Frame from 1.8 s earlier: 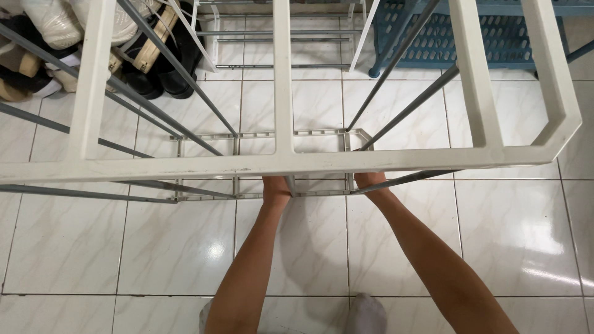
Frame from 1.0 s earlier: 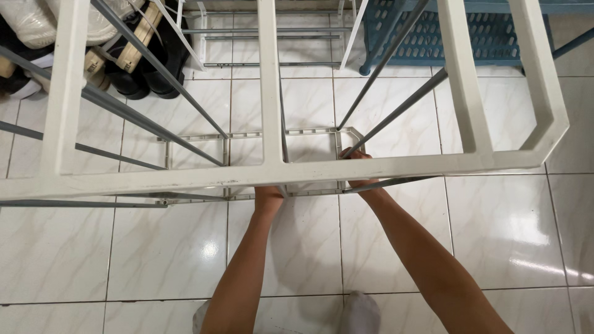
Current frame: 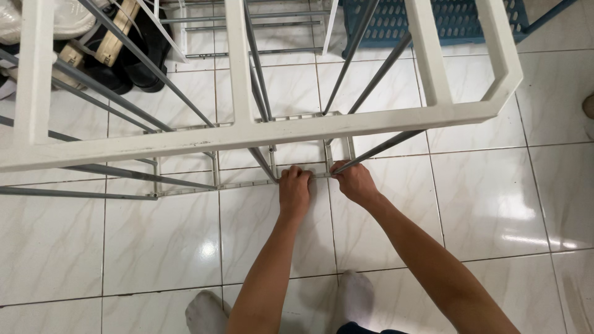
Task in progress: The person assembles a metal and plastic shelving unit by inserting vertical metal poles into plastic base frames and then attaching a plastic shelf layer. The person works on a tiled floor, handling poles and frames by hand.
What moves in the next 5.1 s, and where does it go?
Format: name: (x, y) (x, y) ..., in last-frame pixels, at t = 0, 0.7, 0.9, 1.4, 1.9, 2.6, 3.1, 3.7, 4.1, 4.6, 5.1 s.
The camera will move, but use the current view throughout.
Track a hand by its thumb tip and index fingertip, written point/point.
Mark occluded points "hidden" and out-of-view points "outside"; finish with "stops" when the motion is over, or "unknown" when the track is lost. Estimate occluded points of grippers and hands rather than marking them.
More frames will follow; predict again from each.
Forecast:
white plastic rack with gray metal poles: (255, 132) (255, 131) (256, 133) (262, 137) (259, 133) (266, 133) (259, 127) (273, 128) (267, 127) (265, 128) (270, 137)
left hand: (305, 180)/(310, 174) (306, 179)/(309, 172) (307, 178)/(311, 172) (304, 178)/(309, 171) (306, 178)/(309, 171) (304, 177)/(307, 171) (308, 184)/(308, 177) (327, 177)/(326, 156) (326, 179)/(326, 155) (322, 189)/(330, 169) (319, 168)/(317, 144)
right hand: (336, 175)/(334, 172) (336, 172)/(334, 171) (334, 171)/(335, 170) (336, 171)/(334, 170) (334, 172)/(335, 170) (334, 172)/(334, 169) (333, 156)/(335, 145) (334, 153)/(333, 153) (332, 154)/(331, 155) (339, 168)/(334, 160) (341, 140)/(347, 127)

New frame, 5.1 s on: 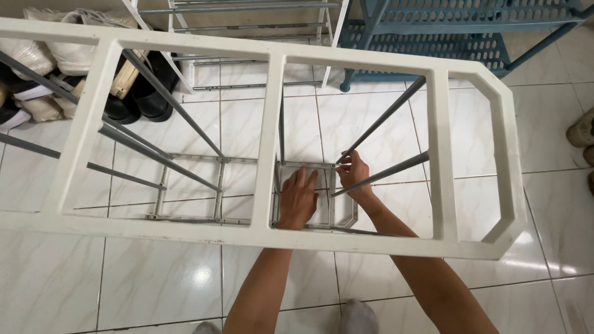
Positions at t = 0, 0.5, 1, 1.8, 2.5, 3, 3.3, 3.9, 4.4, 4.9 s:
white plastic rack with gray metal poles: (270, 165) (272, 171) (273, 172) (284, 188) (276, 181) (285, 182) (284, 158) (281, 154) (323, 130) (323, 129)
left hand: (317, 195)/(315, 172) (312, 191)/(323, 166) (310, 193)/(323, 166) (313, 192)/(324, 168) (313, 193)/(322, 164) (313, 198)/(321, 167) (315, 192)/(321, 160) (305, 231)/(311, 219) (274, 218)/(272, 201) (279, 201)/(279, 196)
right hand: (338, 168)/(344, 156) (337, 163)/(335, 159) (336, 163)/(333, 161) (337, 159)/(335, 158) (338, 159)/(335, 157) (336, 160)/(334, 156) (348, 207)/(345, 185) (330, 219)/(334, 216) (348, 199)/(353, 194) (313, 197)/(314, 187)

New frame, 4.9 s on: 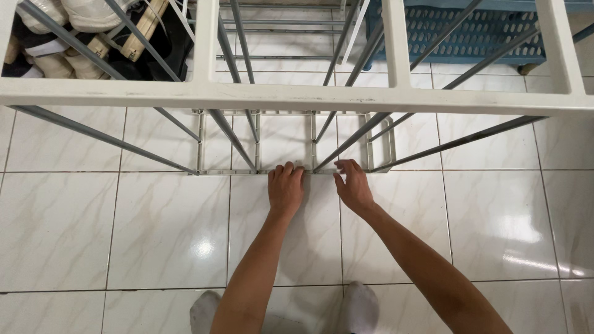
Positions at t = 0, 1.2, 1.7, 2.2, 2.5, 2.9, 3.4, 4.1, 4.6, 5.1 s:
white plastic rack with gray metal poles: (353, 104) (363, 120) (365, 124) (358, 119) (358, 117) (359, 118) (364, 116) (361, 112) stops
left hand: (301, 176)/(301, 171) (310, 171)/(306, 161) (312, 169)/(305, 160) (307, 167)/(305, 162) (312, 167)/(303, 162) (311, 165)/(304, 161) (312, 168)/(305, 160) (308, 175)/(309, 169) stops
right hand: (336, 174)/(337, 164) (320, 150)/(317, 142) (320, 149)/(319, 146) (318, 147)/(319, 142) (319, 148)/(319, 147) (318, 148)/(321, 148) (322, 145)/(316, 143) (320, 176)/(319, 168) stops

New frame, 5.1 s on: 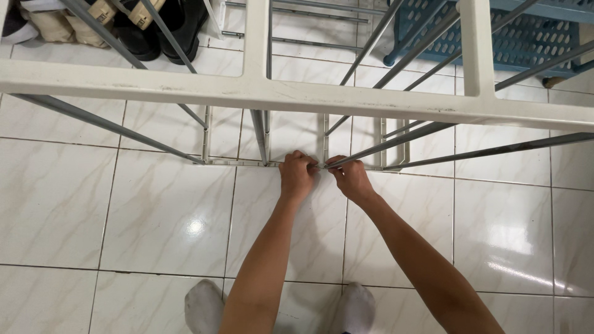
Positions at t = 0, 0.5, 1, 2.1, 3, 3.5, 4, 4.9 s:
white plastic rack with gray metal poles: (382, 106) (383, 114) (378, 122) (380, 136) (396, 162) (396, 180) stops
left hand: (316, 169)/(316, 165) (317, 169)/(317, 165) (316, 169)/(317, 166) (317, 197)/(315, 192) (324, 164)/(323, 138) stops
right hand: (332, 169)/(329, 163) (334, 167)/(328, 163) (331, 170)/(327, 168) (335, 190)/(333, 191) (338, 141)/(339, 137) stops

